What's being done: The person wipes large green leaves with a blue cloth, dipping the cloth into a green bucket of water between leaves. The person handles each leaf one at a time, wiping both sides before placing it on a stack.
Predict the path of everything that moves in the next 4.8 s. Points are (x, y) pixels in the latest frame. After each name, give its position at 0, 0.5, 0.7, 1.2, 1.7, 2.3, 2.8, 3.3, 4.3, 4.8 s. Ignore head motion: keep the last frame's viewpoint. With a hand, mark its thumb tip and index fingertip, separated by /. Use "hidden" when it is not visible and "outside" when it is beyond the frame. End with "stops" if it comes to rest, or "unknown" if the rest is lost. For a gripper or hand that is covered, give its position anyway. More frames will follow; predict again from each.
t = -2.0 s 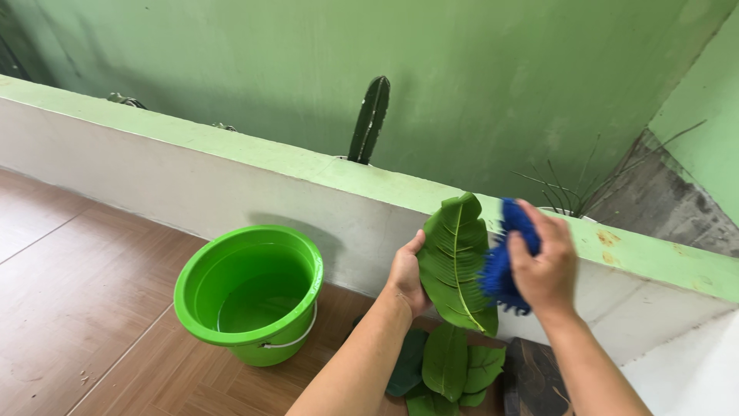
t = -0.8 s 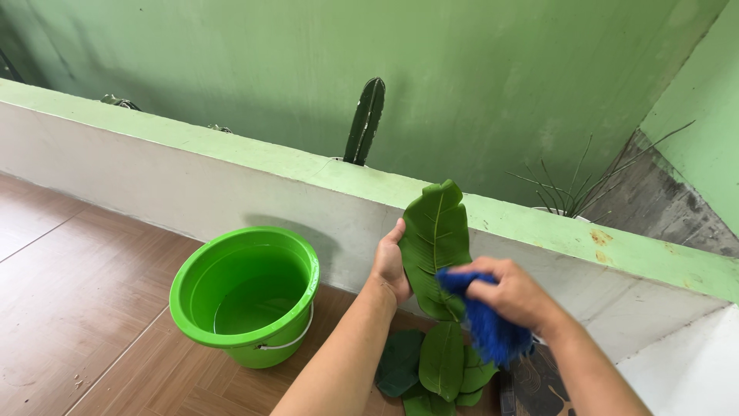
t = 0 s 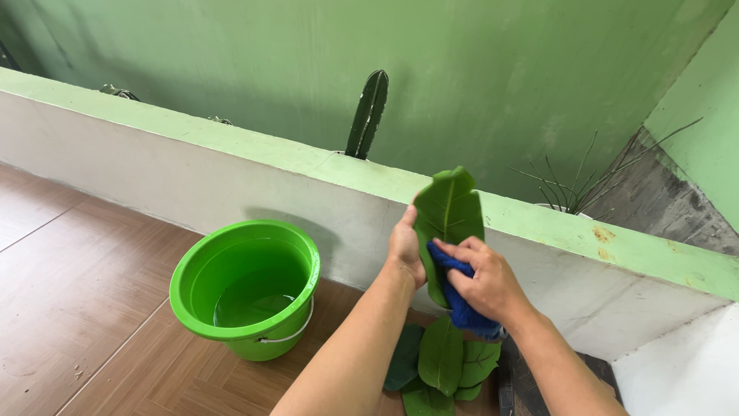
large green leaf: (447, 235) (441, 236) (445, 238) (452, 228) (441, 217) (432, 215) (430, 219) (435, 230) (429, 219) (428, 223)
blue cloth: (461, 294) (485, 299) (490, 293) (505, 270) (456, 241) (459, 279) (489, 272) (450, 271) (440, 279) (456, 308)
left hand: (409, 206)/(439, 194) (402, 208)/(441, 212) (409, 201)/(450, 205) (434, 229)/(461, 233) (424, 219)/(461, 219) (408, 220)/(444, 219) (406, 219)/(442, 222) (409, 233)/(443, 235) (405, 227)/(441, 225) (403, 229)/(436, 224)
right hand: (451, 271)/(435, 240) (486, 264)/(471, 243) (491, 261)/(478, 249) (513, 237)/(521, 227) (452, 249)/(462, 213) (459, 271)/(449, 251) (492, 259)/(484, 219) (456, 281)/(435, 252) (439, 277)/(432, 246) (445, 286)/(439, 273)

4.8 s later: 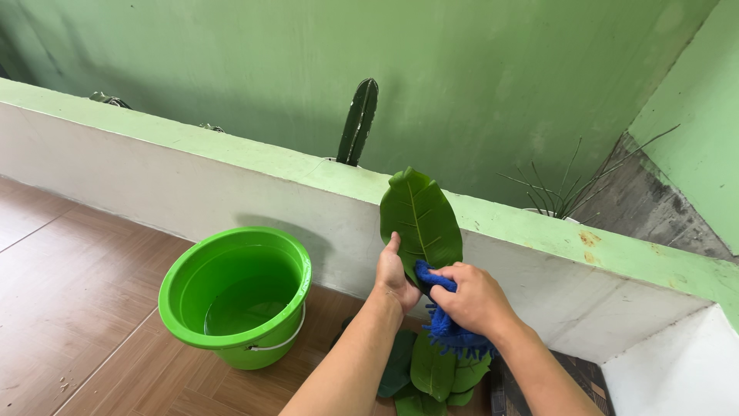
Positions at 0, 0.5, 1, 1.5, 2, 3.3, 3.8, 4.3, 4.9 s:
large green leaf: (420, 228) (428, 225) (435, 233) (423, 234) (431, 241) (437, 251) (429, 250) (433, 247) (436, 250)
blue cloth: (448, 312) (463, 279) (436, 300) (469, 315) (433, 291) (468, 275) (479, 292) (439, 292) (489, 277)
left hand: (396, 234)/(428, 229) (406, 230)/(442, 231) (385, 221)/(436, 224) (403, 236)/(433, 240) (404, 242)/(438, 241) (412, 252)/(439, 256) (403, 245)/(431, 251) (402, 241)/(437, 244) (405, 243)/(439, 249)
right hand: (437, 290)/(432, 278) (456, 259)/(446, 238) (434, 284)/(416, 262) (459, 292)/(438, 279) (433, 282)/(419, 260) (441, 283)/(440, 279) (476, 279)/(462, 258) (450, 294)/(418, 276) (493, 272)/(472, 255)

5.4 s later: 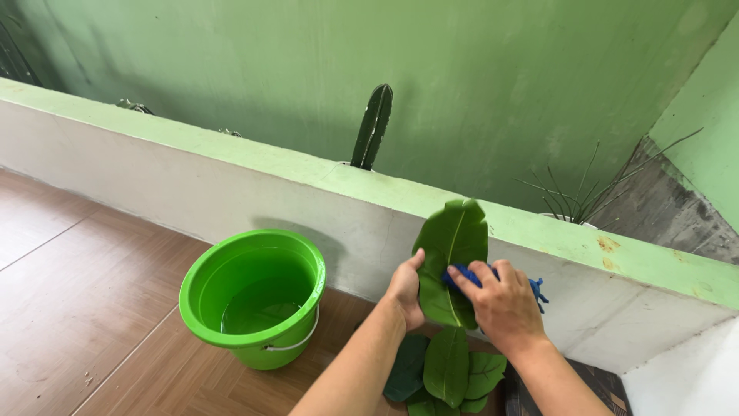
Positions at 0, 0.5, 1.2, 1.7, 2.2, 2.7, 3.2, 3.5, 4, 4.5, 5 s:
large green leaf: (451, 260) (454, 263) (459, 271) (457, 265) (461, 279) (464, 273) (463, 277) (468, 275) (463, 286) (466, 303) (456, 286)
blue cloth: (479, 281) (516, 283) (478, 279) (490, 271) (481, 281) (495, 284) (515, 298) (528, 276) (476, 288) (499, 281) (492, 269)
left hand: (420, 252)/(454, 261) (427, 251)/(456, 260) (432, 256)/(464, 261) (431, 245)/(461, 250) (435, 259)/(468, 264) (439, 257)/(470, 263) (435, 256)/(470, 264) (440, 259)/(473, 265) (446, 240)/(485, 253) (441, 265)/(478, 274) (433, 247)/(470, 256)
right hand: (478, 289)/(451, 268) (523, 263)/(511, 240) (478, 281)/(454, 267) (497, 264)/(480, 239) (479, 285)/(461, 271) (497, 276)/(482, 250) (520, 285)/(503, 268) (537, 259)/(527, 233) (474, 289)/(458, 259) (498, 281)/(484, 257) (488, 240)/(488, 220)

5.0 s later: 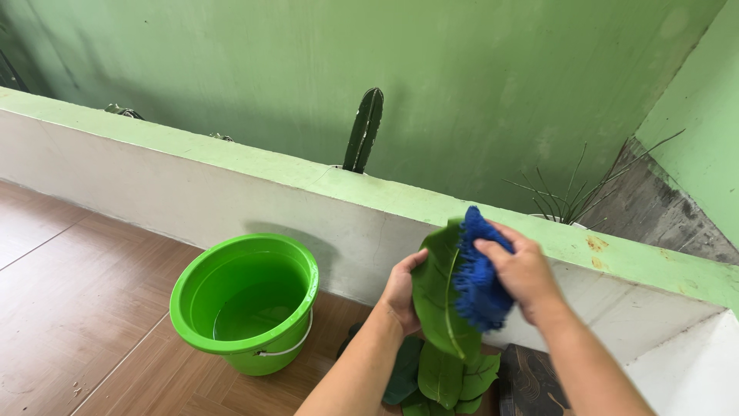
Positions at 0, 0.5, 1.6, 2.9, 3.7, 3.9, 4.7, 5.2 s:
large green leaf: (447, 289) (432, 253) (443, 237) (432, 254) (445, 245) (437, 240) (411, 222) (414, 235)
blue cloth: (482, 272) (428, 284) (453, 284) (520, 287) (441, 266) (431, 270) (454, 319) (403, 295)
left hand: (423, 251)/(461, 259) (401, 239)/(433, 233) (418, 246)/(462, 250) (410, 266)/(429, 270) (405, 245)/(461, 254) (408, 241)/(443, 255) (399, 240)/(423, 237) (403, 247)/(424, 250)
right hand: (477, 243)/(478, 223) (428, 288)/(431, 252) (457, 287)/(455, 251) (505, 274)/(508, 225) (435, 286)/(450, 250) (431, 290)/(431, 264) (470, 317)/(446, 317) (422, 320)/(387, 282)

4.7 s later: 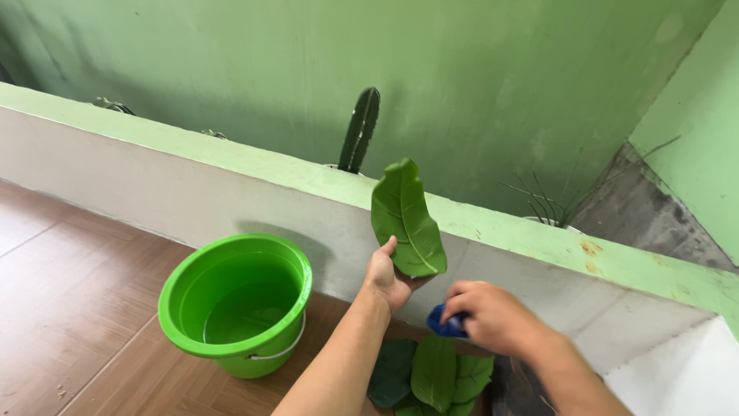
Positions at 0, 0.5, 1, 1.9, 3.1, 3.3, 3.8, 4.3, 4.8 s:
large green leaf: (405, 222) (408, 235) (399, 230) (425, 247) (421, 271) (413, 287) (422, 268) (441, 249) (424, 262)
blue cloth: (448, 321) (397, 298) (429, 321) (408, 276) (414, 282) (425, 291) (452, 286) (437, 269) (455, 277)
left hand: (392, 239)/(417, 237) (397, 247)/(418, 249) (386, 248)/(407, 243) (359, 241)/(423, 246) (392, 274)/(425, 274) (389, 289)/(420, 284) (400, 269)/(428, 267) (415, 251)/(446, 249) (395, 260)/(425, 258)
right hand: (464, 319)/(440, 319) (416, 323)/(380, 284) (452, 331)/(422, 318) (420, 290)/(401, 269) (420, 301)/(410, 267) (434, 300)/(425, 273) (445, 277)/(451, 244) (441, 270)/(436, 243) (454, 264)/(457, 244)

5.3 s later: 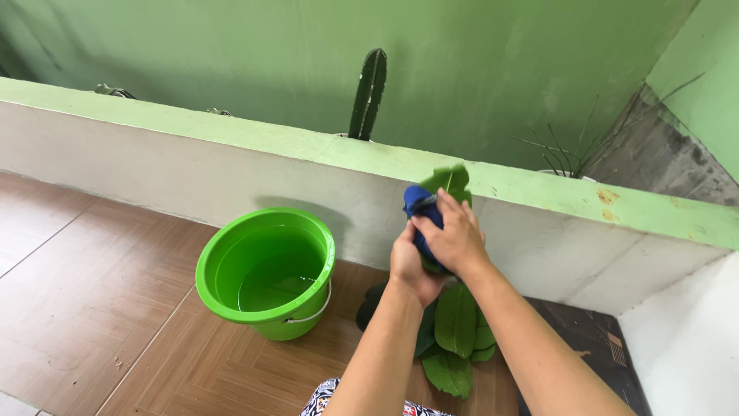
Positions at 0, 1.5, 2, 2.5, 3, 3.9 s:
large green leaf: (443, 208) (457, 240) (451, 239) (450, 250) (428, 262) (435, 254)
blue cloth: (424, 217) (458, 212) (496, 231) (471, 233) (435, 259) (483, 239)
left hand: (411, 221)/(449, 213) (435, 239)/(468, 233) (415, 241)/(446, 236) (423, 242)/(456, 240) (406, 238)/(438, 242) (431, 261)/(439, 250)
right hand: (418, 217)/(436, 191) (465, 222)/(470, 199) (498, 232)/(502, 210) (460, 221)/(467, 209) (431, 258)/(436, 238) (474, 217)/(477, 214)

